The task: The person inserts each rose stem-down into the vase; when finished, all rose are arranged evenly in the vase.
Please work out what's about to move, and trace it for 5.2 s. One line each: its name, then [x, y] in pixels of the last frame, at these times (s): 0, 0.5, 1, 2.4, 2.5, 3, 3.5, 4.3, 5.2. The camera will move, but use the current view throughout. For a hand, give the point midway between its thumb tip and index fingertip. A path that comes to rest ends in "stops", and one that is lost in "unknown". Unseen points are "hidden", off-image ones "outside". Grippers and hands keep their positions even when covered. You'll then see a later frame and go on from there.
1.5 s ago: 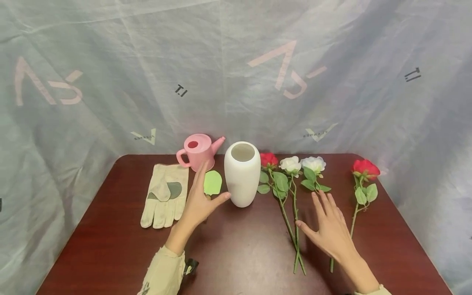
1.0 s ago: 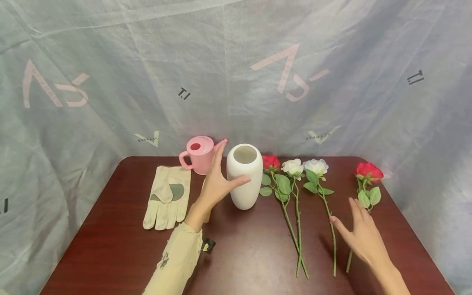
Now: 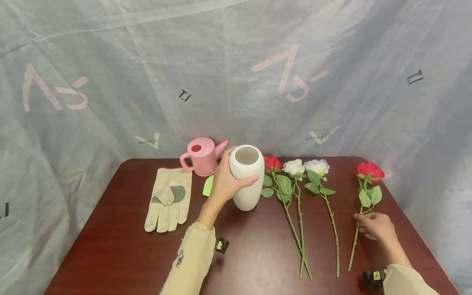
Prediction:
large red rose: [366, 193] [364, 188] [359, 178] [375, 158] [371, 153] [369, 140] [383, 138] [346, 111] [303, 101]
right hand: [360, 219] [362, 212] [362, 204] [350, 177] [348, 174] [341, 164] [338, 147] [302, 129] [269, 136]

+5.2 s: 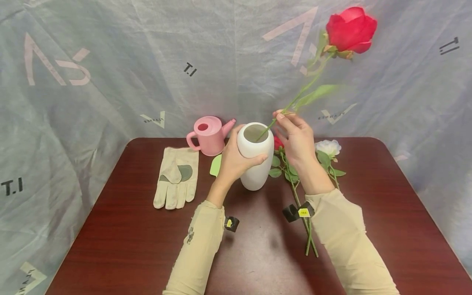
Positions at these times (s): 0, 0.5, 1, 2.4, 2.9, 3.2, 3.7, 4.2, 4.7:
large red rose: [319, 75] [246, 84] [227, 105] [235, 109] stops
right hand: [280, 115] [257, 130] [254, 133] [351, 194] [352, 197] [347, 196] [344, 199] [344, 201] [339, 204]

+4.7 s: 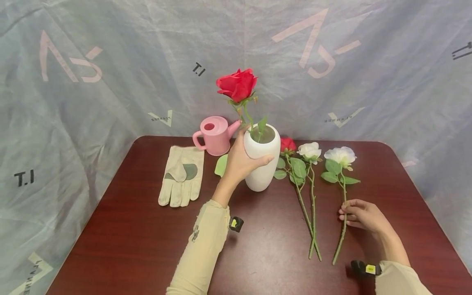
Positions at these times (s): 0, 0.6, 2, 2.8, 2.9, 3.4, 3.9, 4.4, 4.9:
bluish-white rose: [342, 175] [348, 172] [402, 144] [375, 103] [374, 101] [369, 80] [316, 78] [294, 94] [275, 112]
right hand: [344, 207] [346, 204] [374, 144] [325, 113] [322, 113] [303, 113] [277, 125] [285, 125] [305, 146]

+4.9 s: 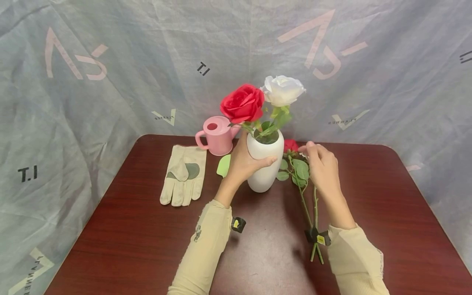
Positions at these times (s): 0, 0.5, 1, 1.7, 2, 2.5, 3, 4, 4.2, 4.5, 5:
cream-white rose: [304, 170] [304, 170] [304, 170] [321, 173] [319, 172] [344, 163] [369, 169] [392, 187] [398, 188] [405, 175] [416, 166]
right hand: [309, 146] [334, 174] [331, 192] [317, 195] [319, 194] [329, 187] [342, 185] [335, 188] [341, 184] [350, 178] [357, 170]

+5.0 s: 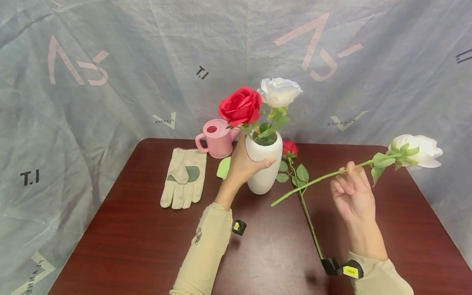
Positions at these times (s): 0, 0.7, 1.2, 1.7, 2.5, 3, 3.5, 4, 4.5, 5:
cream-white rose: [383, 159] [386, 150] [398, 153] [389, 118] [369, 103] [354, 100] [346, 99] [345, 96] [311, 94] [297, 113]
right hand: [355, 170] [356, 148] [354, 142] [333, 126] [313, 121] [301, 124] [295, 126] [293, 124] [280, 131] [298, 164]

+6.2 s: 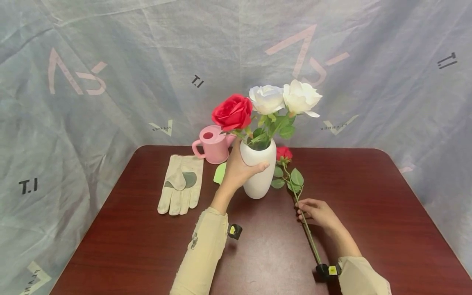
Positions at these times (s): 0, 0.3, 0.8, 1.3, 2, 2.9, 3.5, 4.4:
red rose: [288, 176] [290, 177] [291, 172] [300, 168] [312, 170] [353, 165] [384, 152] [389, 129]
right hand: [300, 205] [299, 207] [300, 204] [304, 203] [311, 200] [327, 187] [342, 164] [340, 135]

